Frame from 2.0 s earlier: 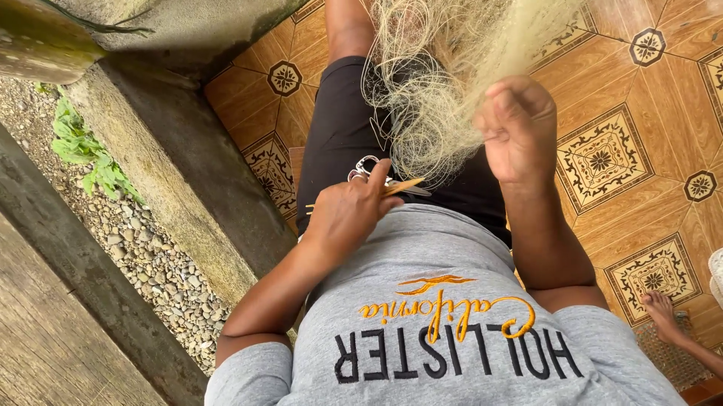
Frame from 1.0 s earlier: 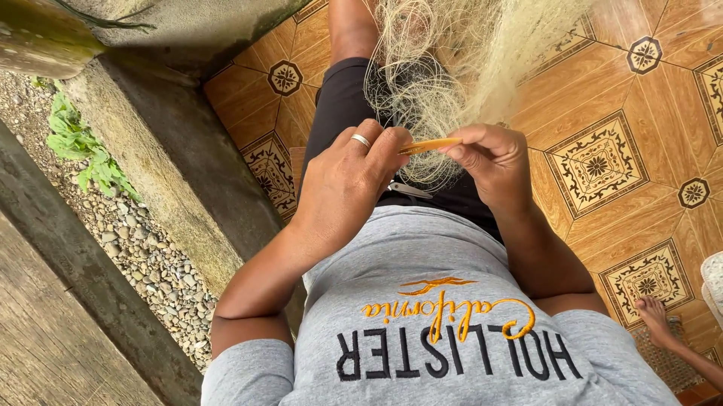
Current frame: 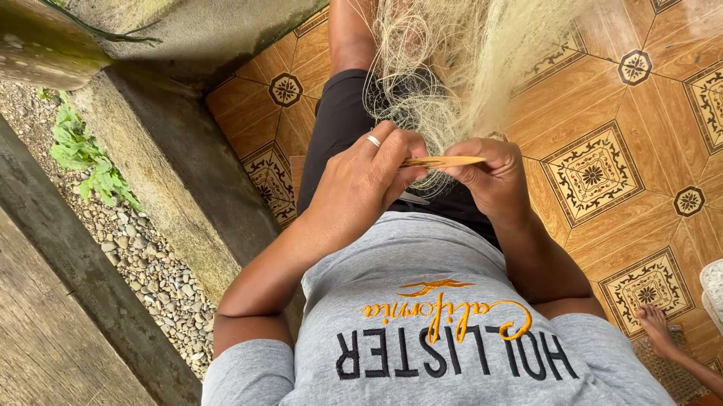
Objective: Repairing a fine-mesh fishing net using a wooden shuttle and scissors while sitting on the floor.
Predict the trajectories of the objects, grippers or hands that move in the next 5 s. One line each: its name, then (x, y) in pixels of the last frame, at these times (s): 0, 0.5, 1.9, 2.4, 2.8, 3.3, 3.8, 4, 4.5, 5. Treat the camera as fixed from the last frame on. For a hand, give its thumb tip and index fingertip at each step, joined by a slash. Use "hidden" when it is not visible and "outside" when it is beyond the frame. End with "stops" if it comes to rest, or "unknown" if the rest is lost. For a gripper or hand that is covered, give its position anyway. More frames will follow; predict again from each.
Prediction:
wooden netting shuttle: (416, 162) (465, 174) (402, 63) (398, 117) (419, 91) (424, 98) (433, 95) (432, 96) (433, 98) (415, 107)
left hand: (422, 172)/(419, 152) (477, 192)/(489, 191) (440, 72)/(451, 96) (424, 122)/(415, 121) (453, 97)/(445, 88) (456, 100)/(446, 93) (462, 100)/(457, 88) (462, 101)/(455, 89) (462, 105)/(452, 96) (463, 94)/(467, 67)
right hand: (446, 171)/(445, 161) (444, 163)/(444, 150) (474, 118)/(459, 114) (480, 116)/(467, 113) (486, 111)/(469, 97) (506, 112)/(486, 101) (493, 127)/(476, 98) (483, 130)/(477, 104) (476, 122)/(471, 107) (474, 119)/(473, 111)

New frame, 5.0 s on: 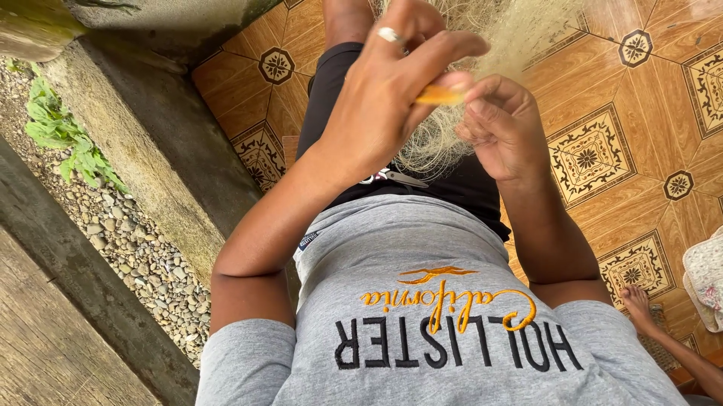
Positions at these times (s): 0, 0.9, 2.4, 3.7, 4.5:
wooden netting shuttle: (416, 94) (379, 122) (504, 208) (426, 181) (407, 124)
left hand: (468, 79)/(473, 50) (418, 116)/(407, 110) (528, 256)/(525, 258) (439, 163)/(433, 126) (404, 123)/(407, 112)
right hand: (476, 106)/(475, 97) (446, 121)/(447, 118) (446, 113)/(442, 113) (452, 104)/(451, 107) (439, 104)/(437, 108)

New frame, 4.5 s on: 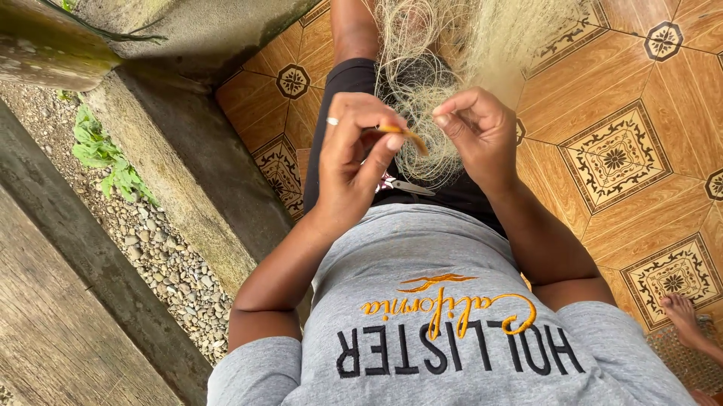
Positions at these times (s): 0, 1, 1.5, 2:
wooden netting shuttle: (401, 133) (365, 210) (366, 182) (366, 167)
left hand: (398, 132)/(401, 121) (411, 201)/(416, 210) (415, 170)/(411, 155) (412, 150)/(400, 161)
right hand: (438, 110)/(435, 114) (438, 120)/(437, 122) (434, 124)/(435, 122) (426, 133)/(427, 130)

